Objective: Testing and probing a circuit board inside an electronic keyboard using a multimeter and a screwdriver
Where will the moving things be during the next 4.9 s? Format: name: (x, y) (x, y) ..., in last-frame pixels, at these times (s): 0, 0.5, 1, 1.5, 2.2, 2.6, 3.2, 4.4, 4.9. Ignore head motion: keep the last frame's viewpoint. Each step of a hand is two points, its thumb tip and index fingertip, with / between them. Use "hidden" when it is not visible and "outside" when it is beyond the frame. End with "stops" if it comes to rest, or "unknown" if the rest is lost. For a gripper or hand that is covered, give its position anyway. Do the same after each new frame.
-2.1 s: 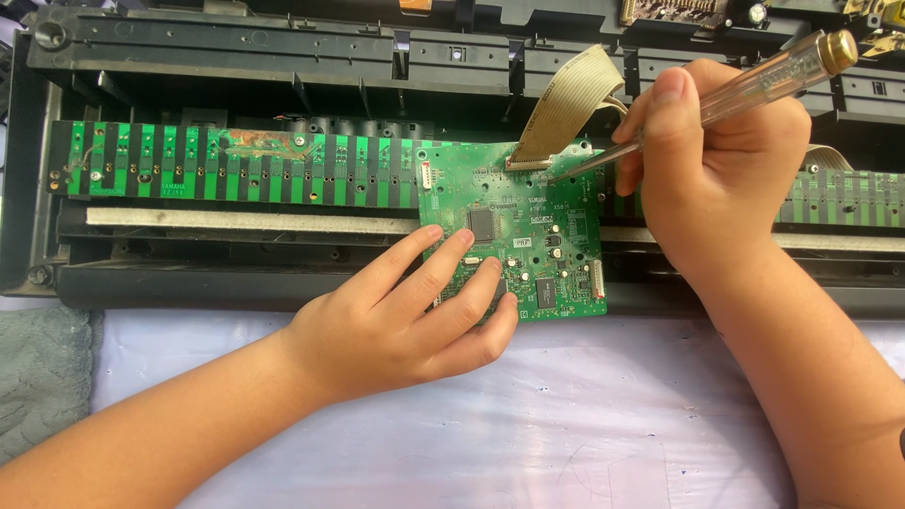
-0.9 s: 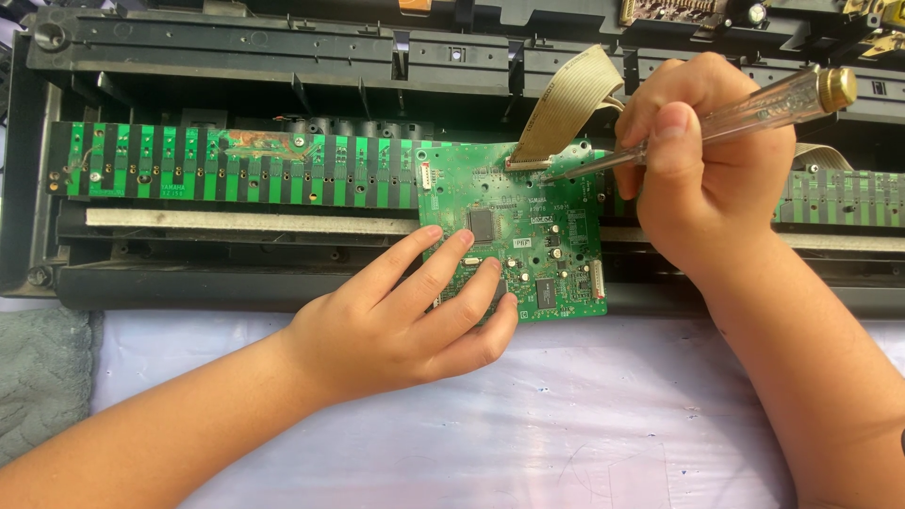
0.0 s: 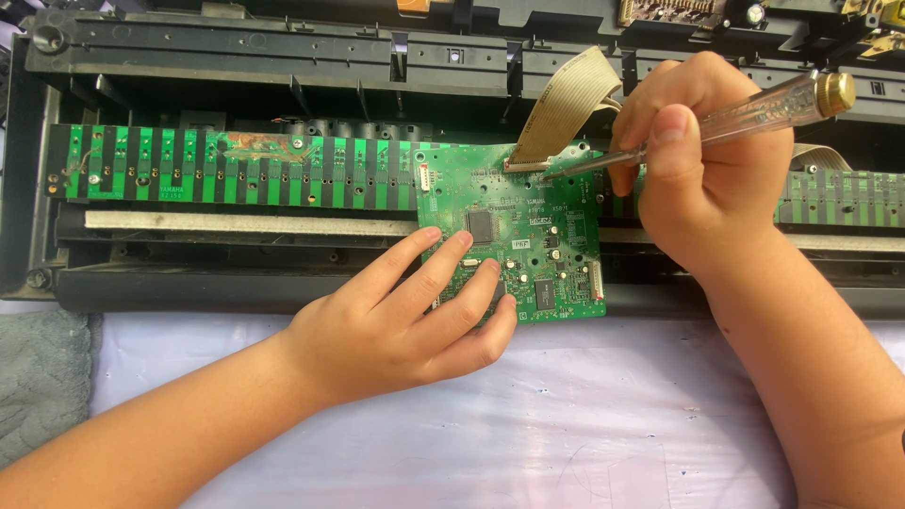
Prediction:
clear tester screwdriver with brass cap: (708, 130) (720, 129) (719, 131) (652, 166) (643, 185) (643, 161) (627, 202) (612, 212) (615, 182)
right hand: (668, 103)/(640, 137) (681, 99)/(651, 136) (684, 102)/(646, 135) (608, 146)/(586, 172) (591, 180)/(574, 194) (592, 159)/(576, 171) (574, 197)/(557, 214) (563, 220)/(548, 214) (572, 181)/(557, 179)

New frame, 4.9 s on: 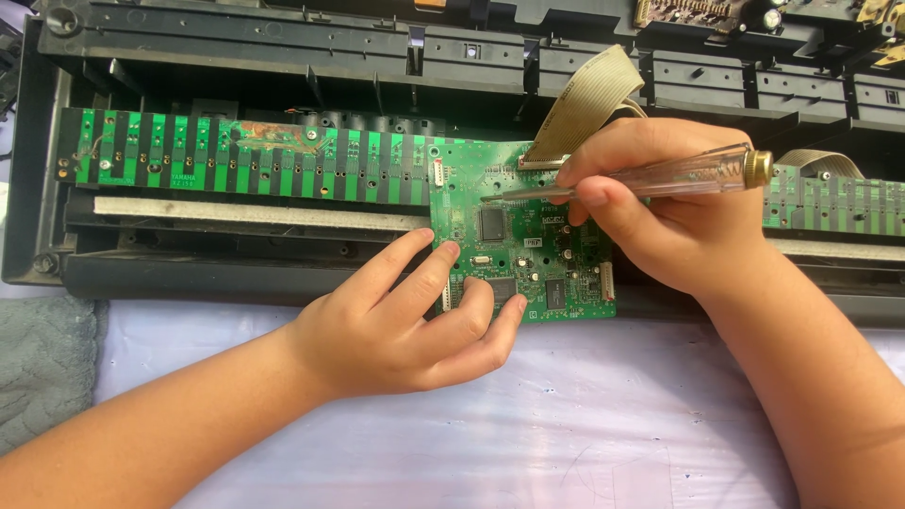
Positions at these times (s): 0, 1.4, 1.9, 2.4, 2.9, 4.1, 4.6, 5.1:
clear tester screwdriver with brass cap: (632, 182) (640, 207) (643, 173) (650, 191) (640, 204) (581, 249) (578, 254) (587, 243)
left hand: (491, 308)/(511, 306) (490, 309)/(512, 308) (492, 310)/(511, 307) (491, 310)/(511, 307) (487, 315)/(481, 325) (385, 233)/(427, 248) (382, 237)/(427, 252) (383, 241)/(430, 257)
right hand: (590, 180)/(573, 179) (585, 207)/(565, 214) (600, 167)/(580, 175) (598, 185)/(580, 201) (591, 194)/(573, 208) (542, 277)/(524, 262) (541, 286)/(523, 266) (542, 275)/(524, 257)

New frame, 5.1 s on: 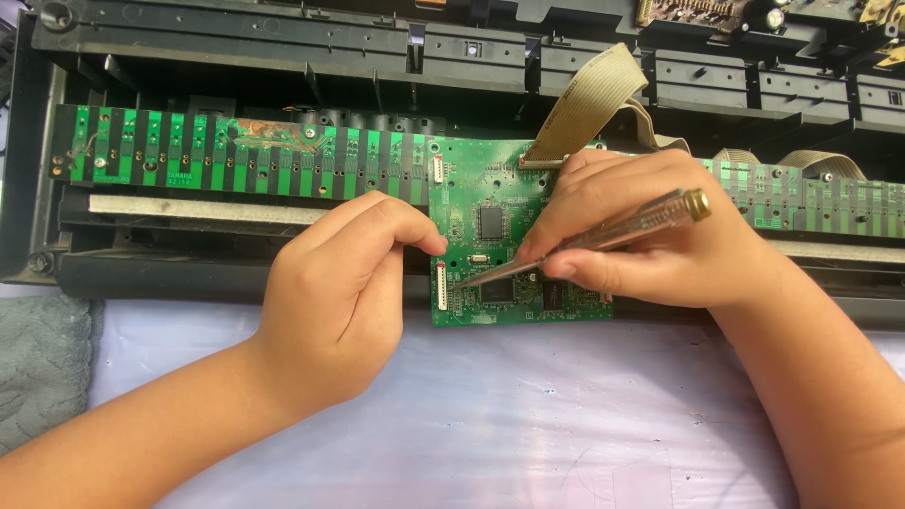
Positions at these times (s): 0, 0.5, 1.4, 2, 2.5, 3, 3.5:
clear tester screwdriver with brass cap: (591, 242) (594, 228) (586, 261) (600, 229) (597, 237) (619, 221) (621, 218)
left hand: (385, 239)/(432, 255) (383, 240)/(431, 256) (383, 242)/(432, 254) (382, 243)/(432, 253) (396, 256)/(441, 264) (401, 262)/(446, 276) (409, 264)/(437, 300)
right hand: (546, 274)/(527, 256) (550, 258)/(535, 240) (548, 292)/(528, 275) (548, 256)/(532, 241) (546, 255)/(535, 249) (567, 232)/(556, 237) (569, 222)/(557, 235)

